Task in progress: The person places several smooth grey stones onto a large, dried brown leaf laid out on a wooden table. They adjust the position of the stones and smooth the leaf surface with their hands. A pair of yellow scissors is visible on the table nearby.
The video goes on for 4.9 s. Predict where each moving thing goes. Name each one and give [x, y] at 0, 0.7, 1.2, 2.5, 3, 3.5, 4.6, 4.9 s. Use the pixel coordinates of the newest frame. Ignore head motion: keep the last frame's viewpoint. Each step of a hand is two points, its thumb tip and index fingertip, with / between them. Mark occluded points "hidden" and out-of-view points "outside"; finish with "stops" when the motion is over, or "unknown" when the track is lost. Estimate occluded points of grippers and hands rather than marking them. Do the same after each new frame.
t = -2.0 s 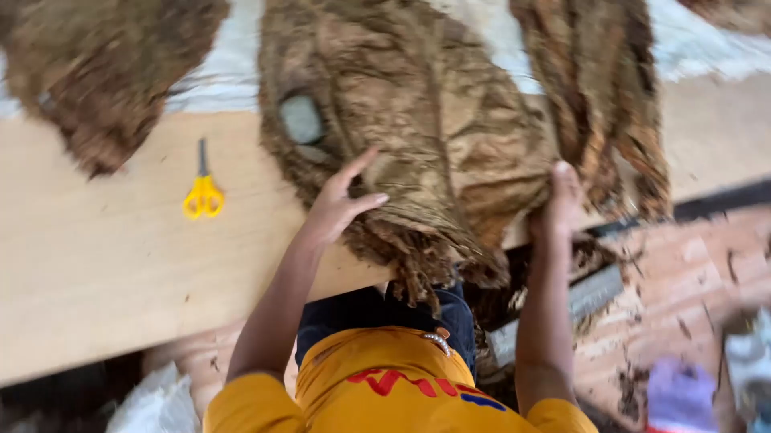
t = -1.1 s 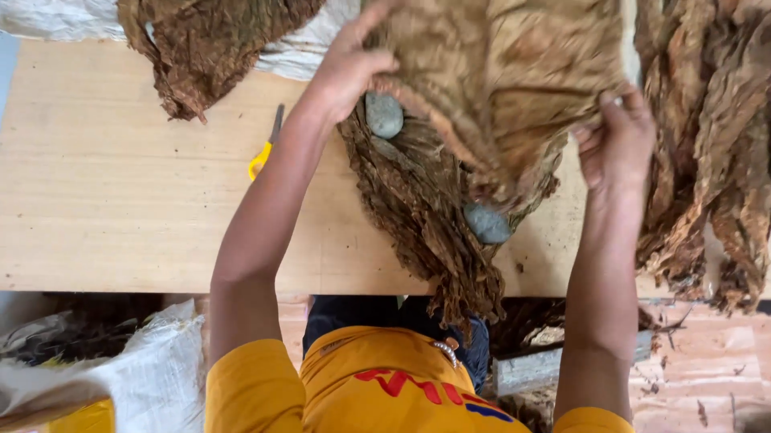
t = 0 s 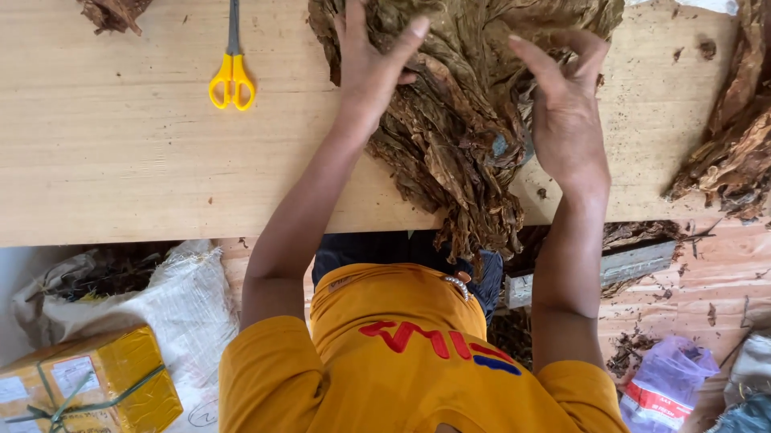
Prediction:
large dried brown leaf: [476, 36] [494, 41] [496, 21] [492, 43] outside outside outside outside
dark grey speckled round stone: [506, 147] [506, 147] [506, 147] [539, 115] [513, 135] [502, 117] stops
left hand: [424, 25]/outside [450, 89]/[444, 40] [475, 113]/[484, 108] [491, 190]/[514, 167] [507, 147]/[515, 113] outside outside outside
right hand: [541, 84]/[506, 45] [527, 125]/[543, 116] [581, 87]/[583, 91] [537, 139]/[542, 84] [504, 167]/[496, 112] [492, 156]/[505, 90] outside outside

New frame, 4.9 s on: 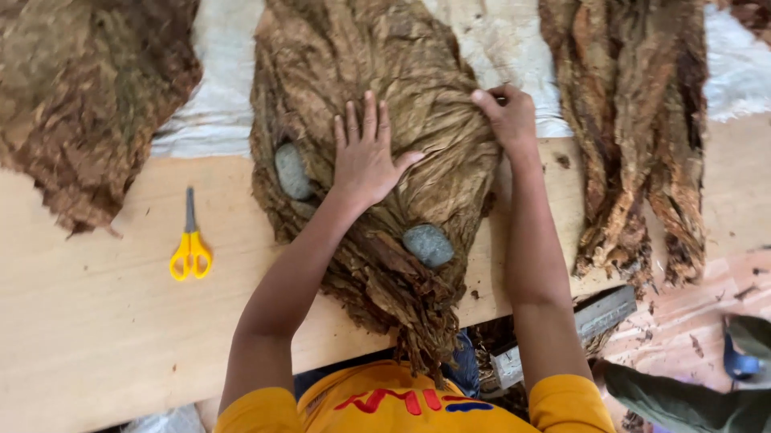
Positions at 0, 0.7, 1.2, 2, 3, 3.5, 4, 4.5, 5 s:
left hand: [423, 155]/[384, 106] [438, 126]/[394, 75] [440, 127]/[395, 70] [427, 111]/[396, 74] [419, 113]/[391, 76] [419, 112]/[391, 75] [418, 111]/[391, 75] [425, 114]/[396, 80] [426, 108]/[407, 70]
right hand: [472, 89]/[485, 90] [478, 93]/[489, 93] [416, 46]/[448, 67] [480, 110]/[488, 115] [417, 373]/[411, 356] outside outside [458, 218]/[449, 219] [453, 89]/[469, 82]

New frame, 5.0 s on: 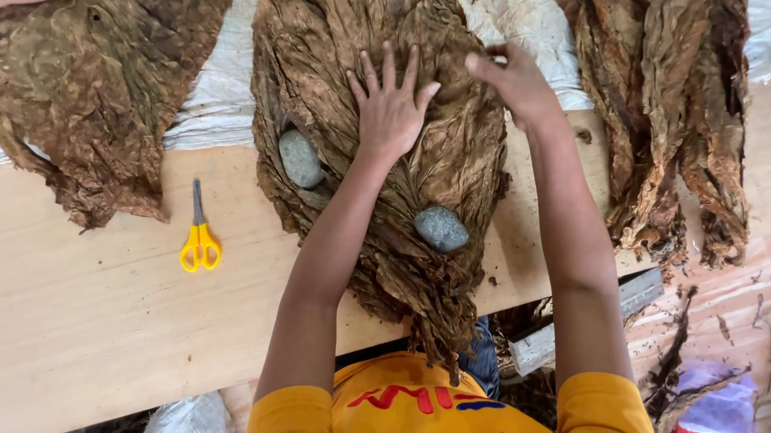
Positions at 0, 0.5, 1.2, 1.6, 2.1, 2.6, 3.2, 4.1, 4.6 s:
grey angular stone: hidden hidden hidden hidden hidden hidden [513, 93] [483, 106] [485, 110]
left hand: [436, 85]/[414, 45] [450, 98]/[414, 51] [449, 96]/[412, 52] [448, 98]/[412, 53] [450, 98]/[414, 54] [448, 99]/[414, 55] [452, 101]/[423, 48] [463, 129]/[432, 62] [458, 110]/[433, 63]
right hand: [464, 61]/[481, 55] [460, 17]/outside [503, 74]/[515, 80] [514, 40]/[522, 61] [521, 126]/[517, 116] [490, 96]/[491, 40] [516, 99]/[500, 68] [474, 146]/[479, 78] [458, 37]/[470, 36]

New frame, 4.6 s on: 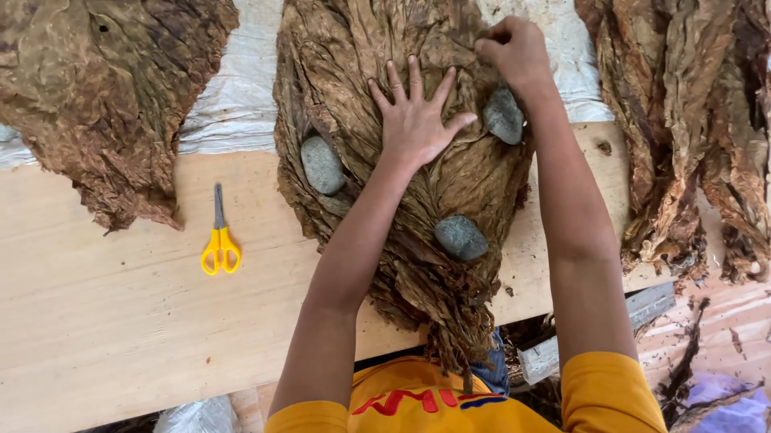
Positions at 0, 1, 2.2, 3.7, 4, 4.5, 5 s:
large dried brown leaf: [422, 114] [426, 123] [406, 116] [396, 128] [397, 131] [406, 128] [406, 128]
light grey oval stone: [322, 165] [322, 165] [322, 165] [378, 119] [360, 133] [383, 125] [349, 148]
left hand: [477, 115]/[452, 68] [477, 123]/[450, 72] [335, 108]/[318, 88] [343, 170]/[325, 124] [319, 152]/[319, 137] [329, 159]/[306, 141] [325, 168]/[313, 140]
right hand: [477, 42]/[488, 41] [495, 139]/[501, 103] [409, 141]/[416, 85] [395, 149]/[376, 77] [372, 167]/[355, 98] [391, 158]/[382, 92] [363, 184]/[328, 130]

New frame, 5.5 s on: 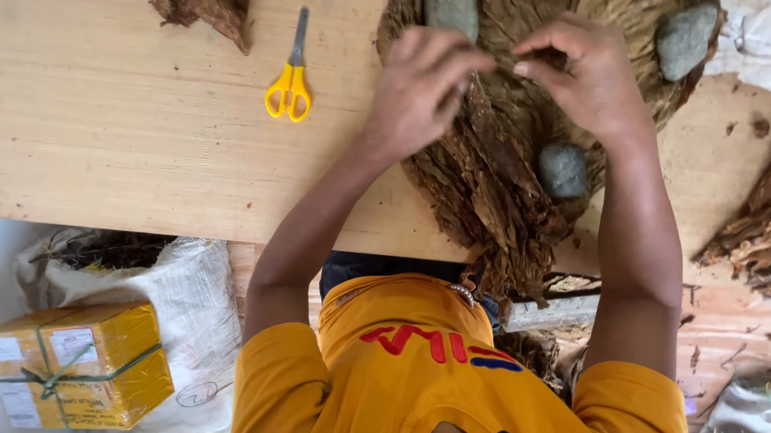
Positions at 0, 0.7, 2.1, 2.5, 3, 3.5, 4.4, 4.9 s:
large dried brown leaf: [536, 36] [554, 81] [557, 74] [554, 64] [551, 71] [547, 104] [565, 23] [565, 23]
left hand: [463, 70]/[488, 64] [451, 154]/[461, 148] [452, 130]/[423, 83] [435, 112]/[418, 104] [408, 109]/[403, 86] [408, 111]/[404, 87] [502, 217]/[509, 124] [452, 89]/[465, 87]
right hand: [516, 62]/[516, 53] [493, 207]/[493, 193] [448, 200]/[481, 112] [442, 215]/[454, 122] [441, 213]/[433, 135] [514, 285]/[483, 239] [568, 175]/[586, 122] [445, 65]/outside

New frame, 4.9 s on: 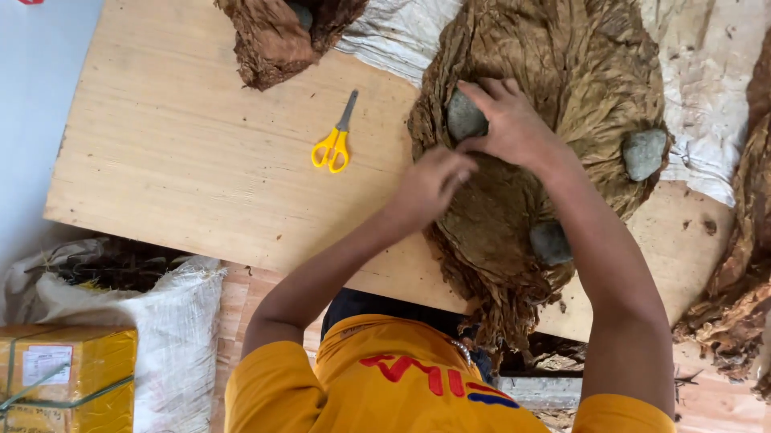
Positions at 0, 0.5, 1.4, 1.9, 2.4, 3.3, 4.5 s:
light grey oval stone: [466, 114] [512, 75] [469, 112] stops
left hand: [465, 171]/[474, 171] [465, 105]/[444, 99] [470, 32]/[460, 41] [445, 27]/[440, 35] [435, 44]/[419, 45] [551, 59]/[539, 7] [551, 56]/[541, 8]
right hand: [459, 153]/[453, 86] [510, 108]/[520, 53] [509, 82]/[524, 44] [516, 80]/[525, 44] [517, 80]/[527, 46] [628, 22]/outside outside

